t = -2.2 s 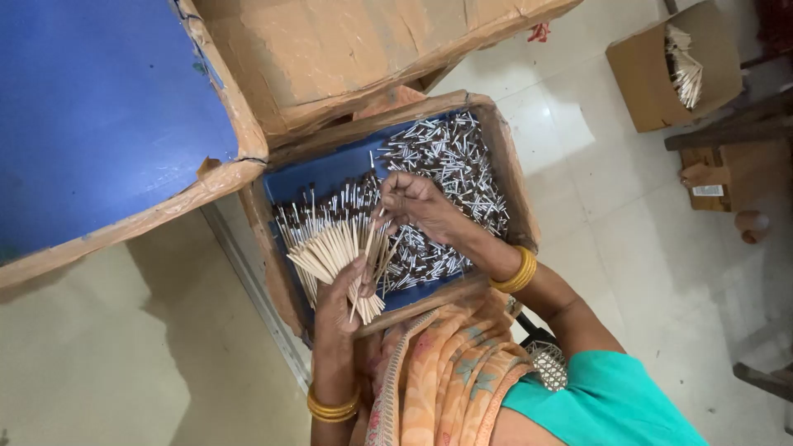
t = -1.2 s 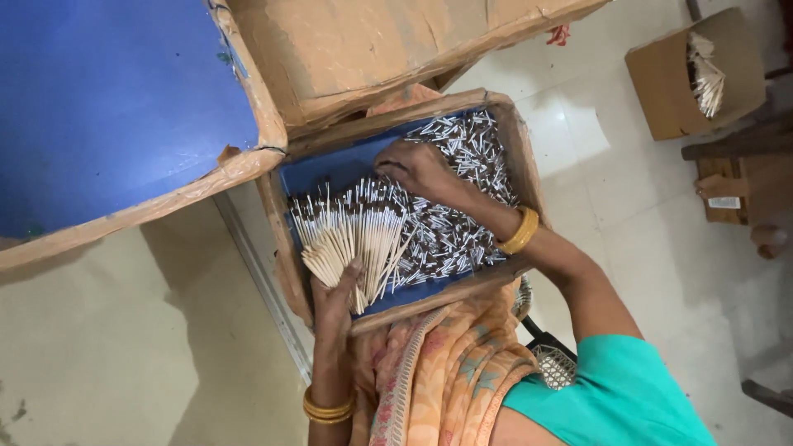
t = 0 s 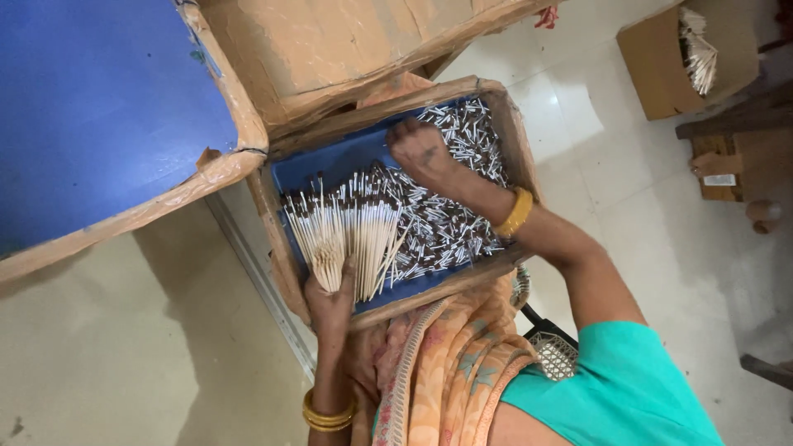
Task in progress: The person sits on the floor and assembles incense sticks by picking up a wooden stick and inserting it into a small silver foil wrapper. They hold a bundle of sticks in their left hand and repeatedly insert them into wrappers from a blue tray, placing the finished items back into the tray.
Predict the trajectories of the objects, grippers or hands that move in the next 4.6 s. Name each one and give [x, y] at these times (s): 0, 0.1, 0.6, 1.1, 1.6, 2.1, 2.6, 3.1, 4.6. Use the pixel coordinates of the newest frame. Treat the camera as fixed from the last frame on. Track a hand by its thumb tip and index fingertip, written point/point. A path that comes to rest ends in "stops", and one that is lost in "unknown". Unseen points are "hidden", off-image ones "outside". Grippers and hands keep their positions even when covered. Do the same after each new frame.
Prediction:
bundle of wooden sticks: [327, 261] [329, 260] [334, 258] [374, 266] [330, 269] [329, 256] [384, 272] [355, 272] [375, 264]
single wooden stick: hidden hidden [362, 254] [376, 235] hidden hidden hidden hidden hidden
single wooden stick: hidden hidden hidden hidden hidden [364, 248] [377, 236] hidden hidden
left hand: [350, 263]/[346, 257] [353, 263]/[354, 260] [356, 256]/[359, 246] [381, 256]/[371, 243] [352, 271]/[350, 265] [358, 259]/[359, 248] [381, 264]/[368, 260] [366, 272]/[361, 257] [376, 260]/[368, 247]
right hand: [410, 142]/[402, 133] [397, 146]/[399, 138] [379, 187]/[378, 190] [380, 204]/[379, 210] [378, 151]/[371, 138] [380, 194]/[379, 197] [383, 207]/[386, 214] [377, 213]/[378, 220] [384, 204]/[386, 208]

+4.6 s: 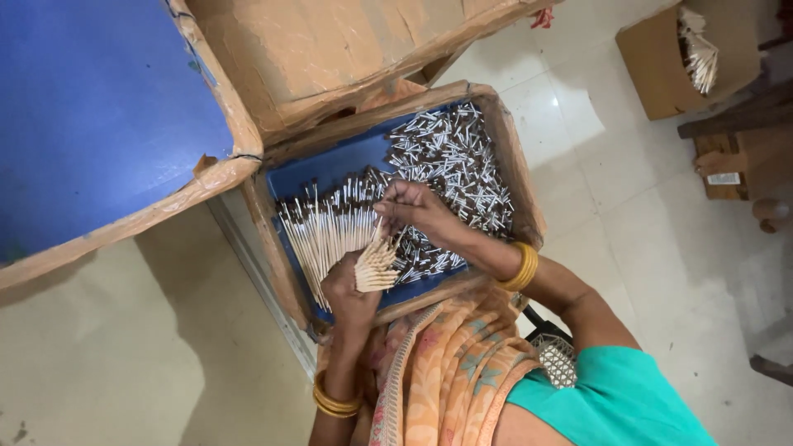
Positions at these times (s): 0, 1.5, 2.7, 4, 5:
bundle of wooden sticks: [375, 268] [343, 254] [336, 252] hidden hidden
left hand: [376, 264]/[369, 251] [377, 252]/[373, 247] [363, 251]/[366, 244] unknown
right hand: [383, 207]/[385, 212] [388, 197]/[390, 199] [386, 187]/[385, 190] [391, 178]/[383, 157] [388, 187]/[379, 165]

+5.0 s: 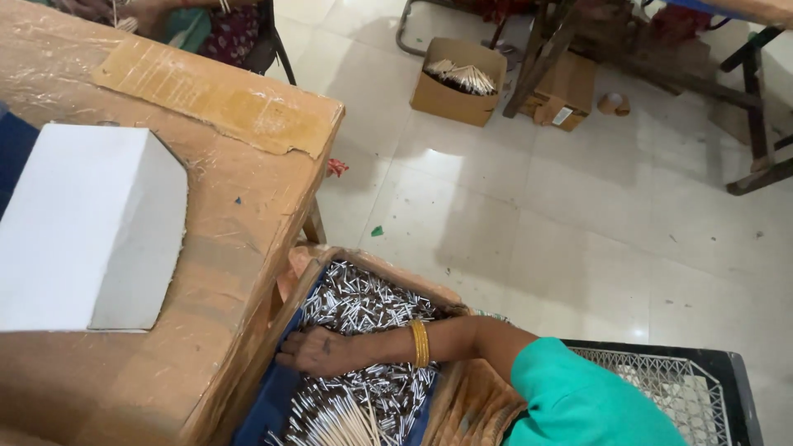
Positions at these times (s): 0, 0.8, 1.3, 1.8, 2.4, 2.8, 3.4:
right hand: [305, 365]/[283, 357] [306, 360]/[286, 351] [299, 355]/[285, 351] [280, 372]/[282, 374] [280, 371]/[287, 369] [277, 348]/[268, 344] [282, 388]/[285, 388]

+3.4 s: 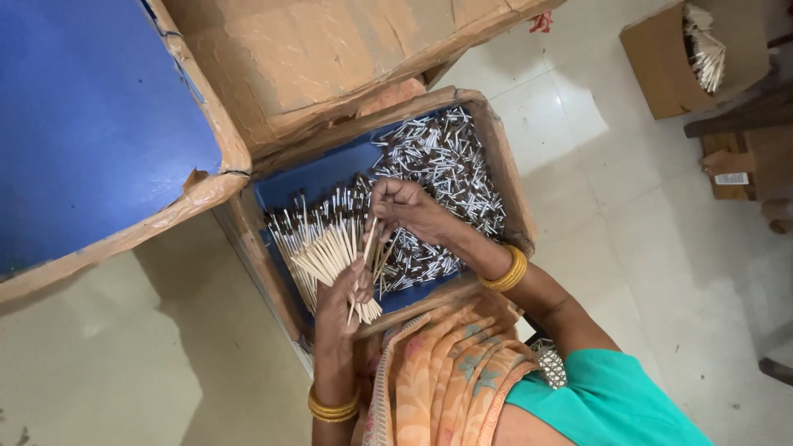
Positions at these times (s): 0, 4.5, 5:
right hand: [378, 204]/[377, 206] [405, 205]/[403, 199] [738, 203]/[710, 217]

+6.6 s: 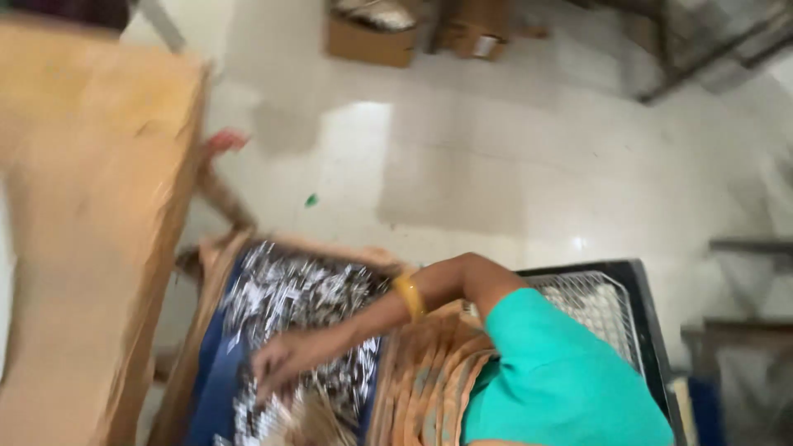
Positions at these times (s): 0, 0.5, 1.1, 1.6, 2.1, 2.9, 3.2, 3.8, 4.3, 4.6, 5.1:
bundle of wooden sticks: hidden hidden outside [247, 428] [285, 407] outside [246, 443] [289, 428] outside outside [288, 422]
single wooden stick: hidden hidden hidden [272, 398] [280, 372] hidden hidden hidden hidden hidden hidden
single wooden stick: hidden hidden hidden hidden hidden hidden hidden hidden hidden [258, 420] [263, 390]
right hand: [263, 391]/[265, 394] [266, 331]/[276, 325] [267, 324]/[261, 319] [250, 345]/[252, 347] [268, 353]/[274, 354] [235, 308]/[235, 300] [243, 354]/[244, 361] [255, 364]/[260, 368] [228, 332]/[221, 326] [233, 359]/[236, 361] [244, 369]/[253, 368]

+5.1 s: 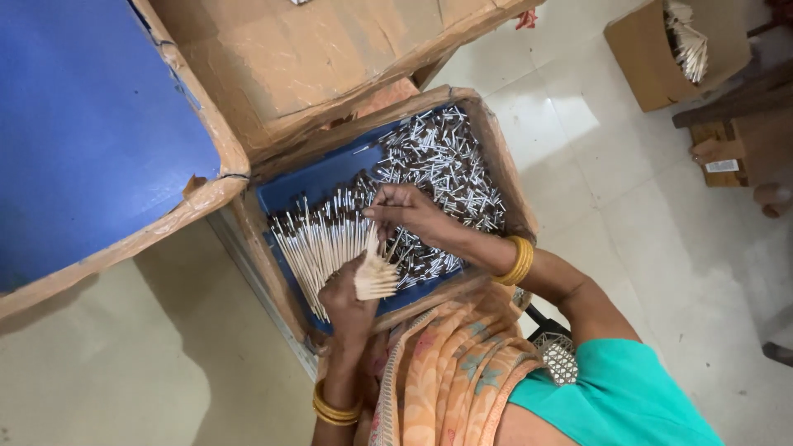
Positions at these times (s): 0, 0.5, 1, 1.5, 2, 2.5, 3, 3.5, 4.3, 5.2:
bundle of wooden sticks: [374, 276] [318, 283] [323, 269] [367, 286] [321, 279] [331, 265] [349, 278] [313, 277] [370, 276] [321, 269]
left hand: [370, 271]/[366, 258] [338, 285]/[332, 275] [350, 269]/[352, 257] [363, 282]/[356, 264] [338, 277]/[342, 277] [362, 264]/[361, 252] [353, 279]/[352, 264] [343, 275]/[346, 273] [369, 274]/[367, 264] [353, 266]/[347, 259]
right hand: [370, 212]/[374, 217] [366, 170]/[361, 158] [369, 199]/[368, 205] [367, 217]/[368, 223] [387, 163]/[382, 154] [381, 199]/[381, 204] [373, 198]/[367, 197] [360, 183]/[361, 176] [374, 220]/[377, 225] [388, 165]/[386, 156]

